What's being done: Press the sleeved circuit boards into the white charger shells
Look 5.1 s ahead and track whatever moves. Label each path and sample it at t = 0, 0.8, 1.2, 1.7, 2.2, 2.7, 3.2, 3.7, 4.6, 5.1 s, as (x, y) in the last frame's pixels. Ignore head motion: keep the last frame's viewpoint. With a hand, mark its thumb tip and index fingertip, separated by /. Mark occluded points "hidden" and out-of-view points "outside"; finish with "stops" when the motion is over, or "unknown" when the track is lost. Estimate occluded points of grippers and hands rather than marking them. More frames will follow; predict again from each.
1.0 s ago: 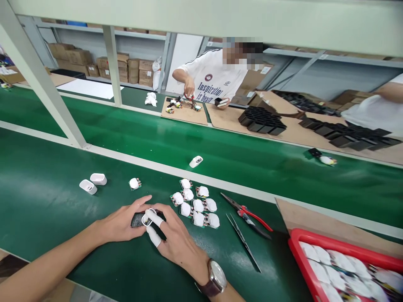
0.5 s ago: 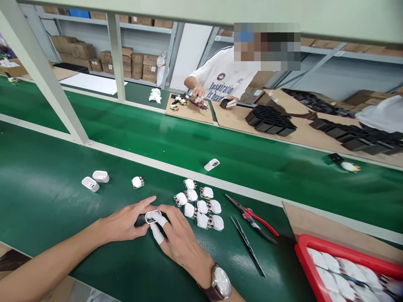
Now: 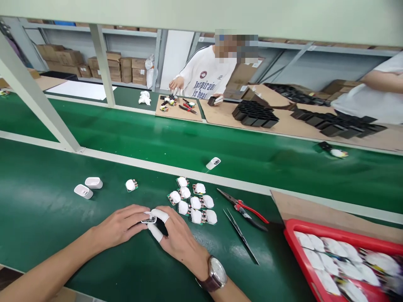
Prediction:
white charger shell: (149, 218) (148, 220) (118, 146) (115, 153) stops
white charger shell: (94, 182) (94, 182) (94, 182) (94, 182) (110, 191) (131, 203) (139, 213) (141, 216) (148, 217) (151, 215)
white-sleeved circuit board: (132, 185) (132, 185) (132, 185) (132, 185) (148, 212) (153, 214) (150, 215) (147, 216) (149, 217) (152, 214)
metal tweezers: (241, 236) (241, 236) (241, 236) (241, 236) (241, 236) (241, 236) (241, 236) (241, 236) (241, 236) (237, 226)
left hand: (143, 226)/(151, 218) (142, 220)/(148, 221) (125, 150)/(124, 149) (104, 178)/(106, 174) (108, 190)/(113, 182) (136, 219)/(140, 187) (141, 216)/(150, 200) (141, 219)/(152, 205) (142, 221)/(151, 212) (145, 220)/(151, 223)
right hand: (156, 225)/(150, 213) (159, 224)/(157, 210) (161, 220)/(155, 211) (133, 191)/(131, 186) (156, 219)/(143, 214) (159, 220)/(152, 210) (158, 222)/(151, 210) (158, 224)/(151, 223) (152, 223)/(147, 212) (247, 242)/(240, 237)

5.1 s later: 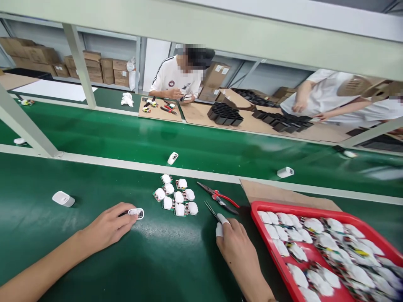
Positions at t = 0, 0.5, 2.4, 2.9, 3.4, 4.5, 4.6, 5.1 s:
white charger shell: (136, 214) (134, 220) (100, 143) (143, 155) stops
white charger shell: (63, 199) (63, 199) (63, 199) (63, 199) (63, 199) (119, 199) (122, 207) (123, 214)
white-sleeved circuit board: (20, 141) (20, 141) (20, 141) (20, 141) (100, 173) (132, 223) (131, 222) (119, 217)
metal tweezers: (214, 214) (150, 218) hidden (216, 214) stops
left hand: (132, 221)/(137, 222) (133, 225)/(136, 208) (114, 148)/(113, 147) (71, 169)/(69, 158) (112, 174)/(116, 163) (123, 209)/(123, 185) (124, 213)/(126, 189) (126, 219)/(128, 193)
right hand: (222, 227)/(217, 224) (168, 232)/(154, 229) unknown

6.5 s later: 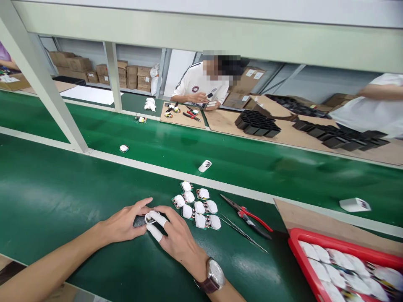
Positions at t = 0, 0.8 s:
left hand: (143, 225)/(153, 198) (146, 220)/(151, 224)
right hand: (153, 224)/(148, 215) (171, 218)/(162, 203)

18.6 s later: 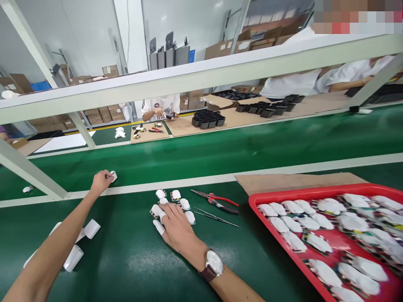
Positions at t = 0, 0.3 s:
left hand: (119, 177)/(114, 179) (106, 205)/(104, 192)

